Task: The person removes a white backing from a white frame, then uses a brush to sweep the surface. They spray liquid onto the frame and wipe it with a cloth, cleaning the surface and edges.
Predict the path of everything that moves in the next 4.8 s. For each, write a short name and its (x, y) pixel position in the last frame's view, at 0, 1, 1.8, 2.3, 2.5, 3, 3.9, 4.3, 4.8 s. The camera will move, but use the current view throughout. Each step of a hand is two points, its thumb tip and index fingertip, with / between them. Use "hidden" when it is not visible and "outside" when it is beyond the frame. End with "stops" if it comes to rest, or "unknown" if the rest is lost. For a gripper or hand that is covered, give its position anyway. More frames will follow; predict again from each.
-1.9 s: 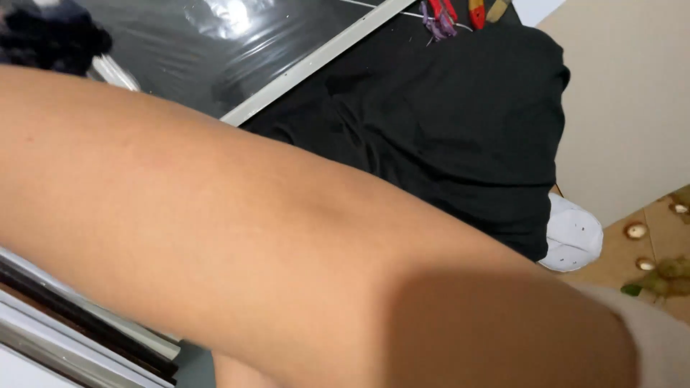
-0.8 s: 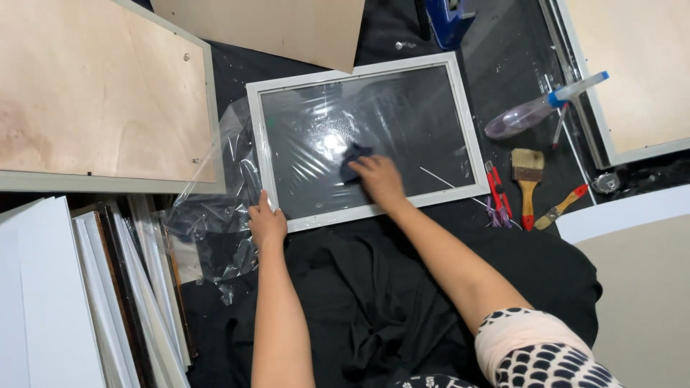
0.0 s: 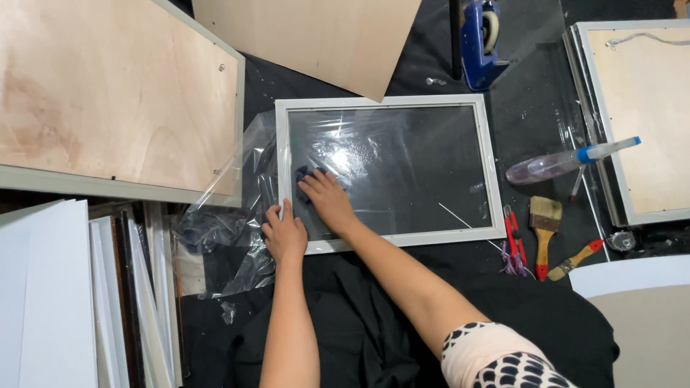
dark blue cloth: (307, 181) (302, 172) (425, 151) (317, 143) (390, 136) (385, 132) (465, 110) (428, 113) (466, 117)
left hand: (297, 221)/(286, 204) (296, 217)/(288, 199) (297, 211)/(286, 198) (298, 210)/(288, 197) (299, 211)/(288, 197) (300, 208)/(289, 196) stops
right hand: (314, 195)/(301, 183) (302, 191)/(291, 172) (422, 164)/(423, 145) (324, 153)/(312, 146) (398, 145)/(388, 132) (385, 148)/(384, 129) (470, 119)/(467, 106) (429, 123)/(433, 109) (469, 113)/(476, 106)

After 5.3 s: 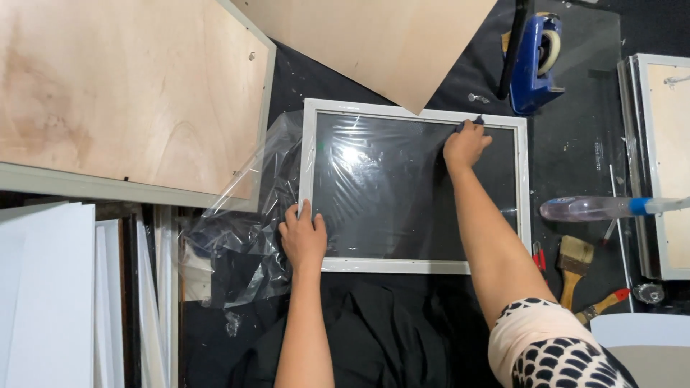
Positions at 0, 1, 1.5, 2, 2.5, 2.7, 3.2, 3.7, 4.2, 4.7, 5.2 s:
dark blue cloth: (467, 126) (482, 138) (421, 125) (363, 118) (323, 118) (324, 121) (324, 173) (324, 235) (319, 216) (331, 118) (319, 169)
left hand: (317, 218)/(306, 205) (315, 216)/(303, 205) (317, 214)/(302, 201) (315, 216)/(301, 202) (314, 221)/(304, 204) (309, 225)/(305, 203) (301, 225)/(304, 202) stops
right hand: (459, 136)/(468, 122) (484, 137)/(487, 129) (420, 131)/(423, 125) (353, 128)/(358, 118) (327, 126)/(316, 113) (327, 136)/(316, 122) (325, 193)/(312, 176) (320, 258)/(311, 246) (320, 224)/(311, 218) (340, 120)/(324, 115) (322, 188)/(311, 175)

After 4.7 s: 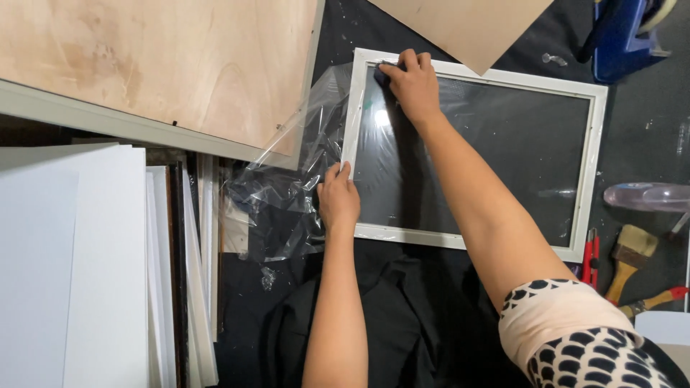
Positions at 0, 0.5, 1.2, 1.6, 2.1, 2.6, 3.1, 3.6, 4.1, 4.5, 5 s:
dark blue cloth: (388, 72) (370, 129) (387, 213) (432, 218) (465, 219) (521, 223) (543, 224) (552, 222) (563, 237) (541, 238) (546, 218)
left hand: (347, 182)/(347, 163) (342, 185)/(347, 163) (346, 197)/(346, 167) (347, 195)/(348, 165) (346, 192)/(350, 165) (347, 191)/(350, 164) (348, 192)/(351, 164) (346, 192)/(350, 164) (345, 192)/(349, 164) (350, 195)/(348, 165) (351, 194)/(348, 165)
right hand: (398, 75)/(381, 68) (371, 150)/(361, 135) (388, 227)/(392, 230) (436, 233)/(435, 234) (473, 233)/(467, 234) (531, 238)/(521, 238) (554, 239)/(539, 238) (554, 243)/(544, 242) (575, 226)/(573, 218) (560, 227)/(568, 226) (563, 212)/(570, 211)

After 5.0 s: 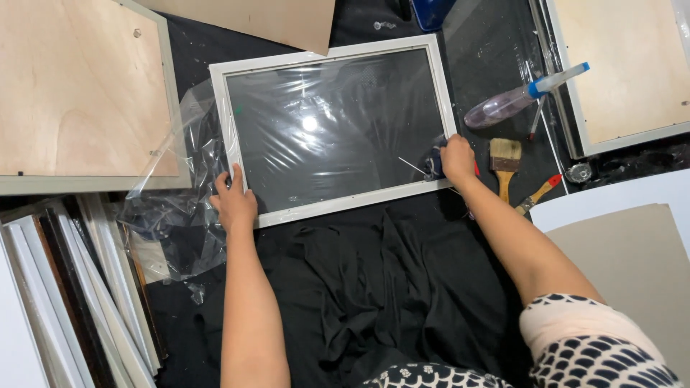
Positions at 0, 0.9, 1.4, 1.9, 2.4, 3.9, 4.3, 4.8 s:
dark blue cloth: (436, 158) (425, 97) (427, 60) (374, 67) (340, 58) (227, 99) (247, 168) (249, 155)
left hand: (247, 193)/(236, 168) (243, 179)/(238, 165) (242, 175)/(240, 166) (239, 177)/(240, 161) (237, 172)/(226, 157) (230, 175)/(229, 162) (179, 169)/(211, 161) (183, 170)/(215, 161)
right hand: (445, 148)/(451, 146) (441, 79)/(440, 81) (437, 45)/(438, 41) (382, 50)/(380, 46) (344, 56)/(341, 48) (229, 101)/(223, 96) (248, 178)/(246, 175) (249, 168)/(247, 165)

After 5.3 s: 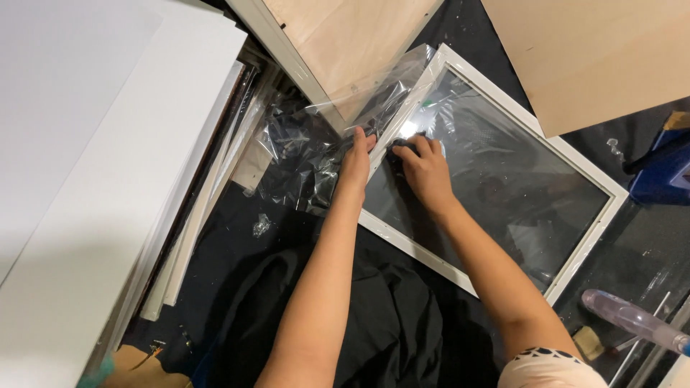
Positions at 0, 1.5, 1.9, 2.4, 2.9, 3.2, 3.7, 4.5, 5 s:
dark blue cloth: (408, 148) (378, 200) (442, 84) (389, 160) (428, 111) (446, 70) (433, 99) (378, 198) (446, 97)
left hand: (356, 128)/(374, 135) (362, 128)/(369, 137) (362, 125)/(372, 141) (363, 129)/(368, 137) (368, 129)/(370, 138) (376, 129)/(372, 133) (383, 136)/(376, 144) (375, 127)/(374, 147) (378, 131)/(371, 149)
right hand: (404, 157)/(396, 154) (369, 210)/(367, 210) (447, 98)/(438, 90) (394, 175)/(387, 162) (431, 128)/(423, 116) (453, 80)/(444, 69) (429, 114)/(424, 101) (367, 212)/(364, 209) (452, 103)/(436, 94)

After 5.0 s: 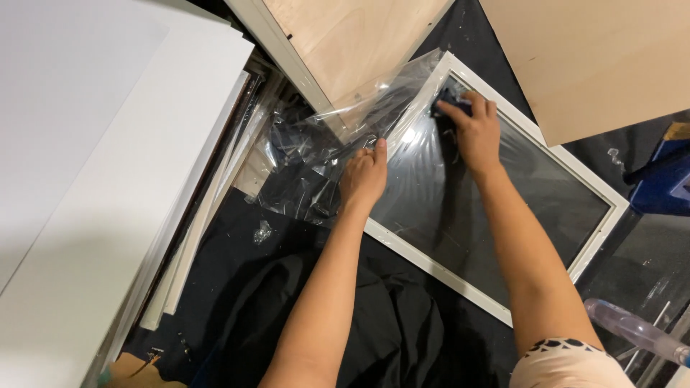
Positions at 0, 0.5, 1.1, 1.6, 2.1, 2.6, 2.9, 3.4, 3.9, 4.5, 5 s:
dark blue cloth: (451, 107) (419, 153) (468, 122) (452, 146) (444, 194) (490, 129) (427, 231) (512, 141) (468, 191) (514, 194) (504, 196)
left hand: (383, 141)/(375, 158) (387, 145)/(378, 153) (387, 147)/(377, 154) (395, 159)/(378, 154) (398, 161)/(377, 154) (395, 159)/(378, 153) (395, 160)/(377, 154) (391, 156)/(376, 153) (390, 161)/(376, 152) (372, 177)/(359, 163) (372, 176)/(362, 165)
right hand: (457, 113)/(440, 104) (423, 170)/(408, 156) (478, 135)/(461, 123) (460, 164)/(446, 148) (451, 208)/(437, 194) (493, 145)/(485, 127) (438, 243)/(421, 230) (518, 155)/(506, 139) (473, 208)/(462, 190) (519, 204)/(507, 189) (508, 211)/(501, 191)

